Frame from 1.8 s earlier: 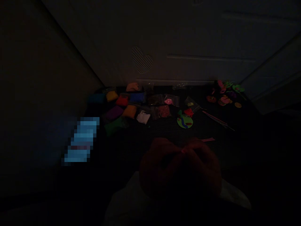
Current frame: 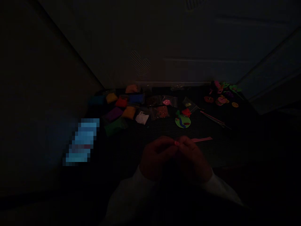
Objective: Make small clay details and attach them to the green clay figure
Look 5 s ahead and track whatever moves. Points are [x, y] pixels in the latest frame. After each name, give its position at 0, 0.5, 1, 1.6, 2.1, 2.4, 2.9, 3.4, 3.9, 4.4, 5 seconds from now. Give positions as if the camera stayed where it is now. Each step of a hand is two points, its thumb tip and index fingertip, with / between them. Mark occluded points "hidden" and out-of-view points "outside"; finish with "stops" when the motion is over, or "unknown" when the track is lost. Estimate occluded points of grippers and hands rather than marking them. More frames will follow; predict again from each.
small pink clay piece: [177, 143] [176, 141] [179, 143] [180, 144] [179, 144] [176, 141] [173, 135] [172, 136] [170, 134] [170, 131] [173, 134]
left hand: [177, 147]/[177, 144] [175, 144]/[175, 142] [177, 146]/[178, 144] [177, 146]/[177, 144] [176, 146]/[176, 144] [175, 143]/[174, 141] [172, 138]/[171, 136] [171, 139]/[170, 136] [170, 136]/[169, 134] [171, 134]/[169, 132] [172, 138]/[172, 135]
right hand: [179, 145]/[179, 146] [183, 145]/[180, 141] [182, 148]/[178, 141] [180, 148]/[178, 144] [190, 146]/[187, 140] [209, 141]/[207, 133] [216, 134]/[215, 128] [217, 133]/[217, 128] [221, 130]/[220, 124] [230, 130]/[224, 124] [220, 136]/[216, 127]

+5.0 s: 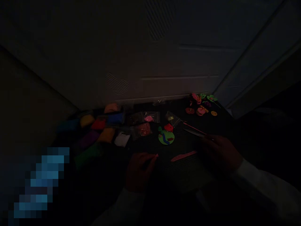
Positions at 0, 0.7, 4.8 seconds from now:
left hand: [155, 160]/[156, 156] [155, 153]/[156, 153] [158, 161]/[161, 158]

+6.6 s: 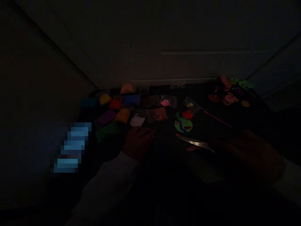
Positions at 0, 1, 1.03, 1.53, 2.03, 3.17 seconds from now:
small pink clay piece: [178, 135] [172, 138] [172, 139] [171, 143] [171, 145] [177, 142]
metal scissors with dark handles: [205, 145] [199, 150] [199, 151] [199, 154] [200, 156] [229, 127]
left hand: [154, 138]/[156, 132] [167, 146]/[164, 138] [167, 147]/[164, 138] [169, 148]/[169, 142] [170, 149]/[171, 145] [177, 144]/[177, 143]
right hand: [226, 153]/[214, 144] [217, 160]/[206, 148] [218, 161]/[206, 149] [220, 165]/[206, 151] [221, 168]/[210, 155] [238, 136]/[228, 128]

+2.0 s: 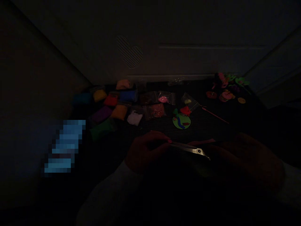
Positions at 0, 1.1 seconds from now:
small pink clay piece: [170, 141] [176, 138]
metal scissors with dark handles: [199, 151] [225, 123]
left hand: [169, 146]/[170, 141] [175, 140]/[176, 139]
right hand: [219, 162]/[209, 150] [234, 132]/[225, 124]

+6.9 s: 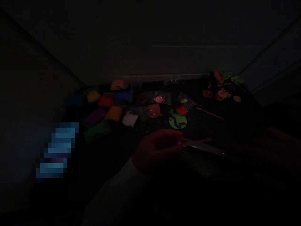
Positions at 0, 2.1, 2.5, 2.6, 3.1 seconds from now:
small pink clay piece: [180, 143] hidden hidden hidden [173, 198]
metal scissors with dark handles: hidden [233, 166] [234, 164] [235, 167] [225, 159]

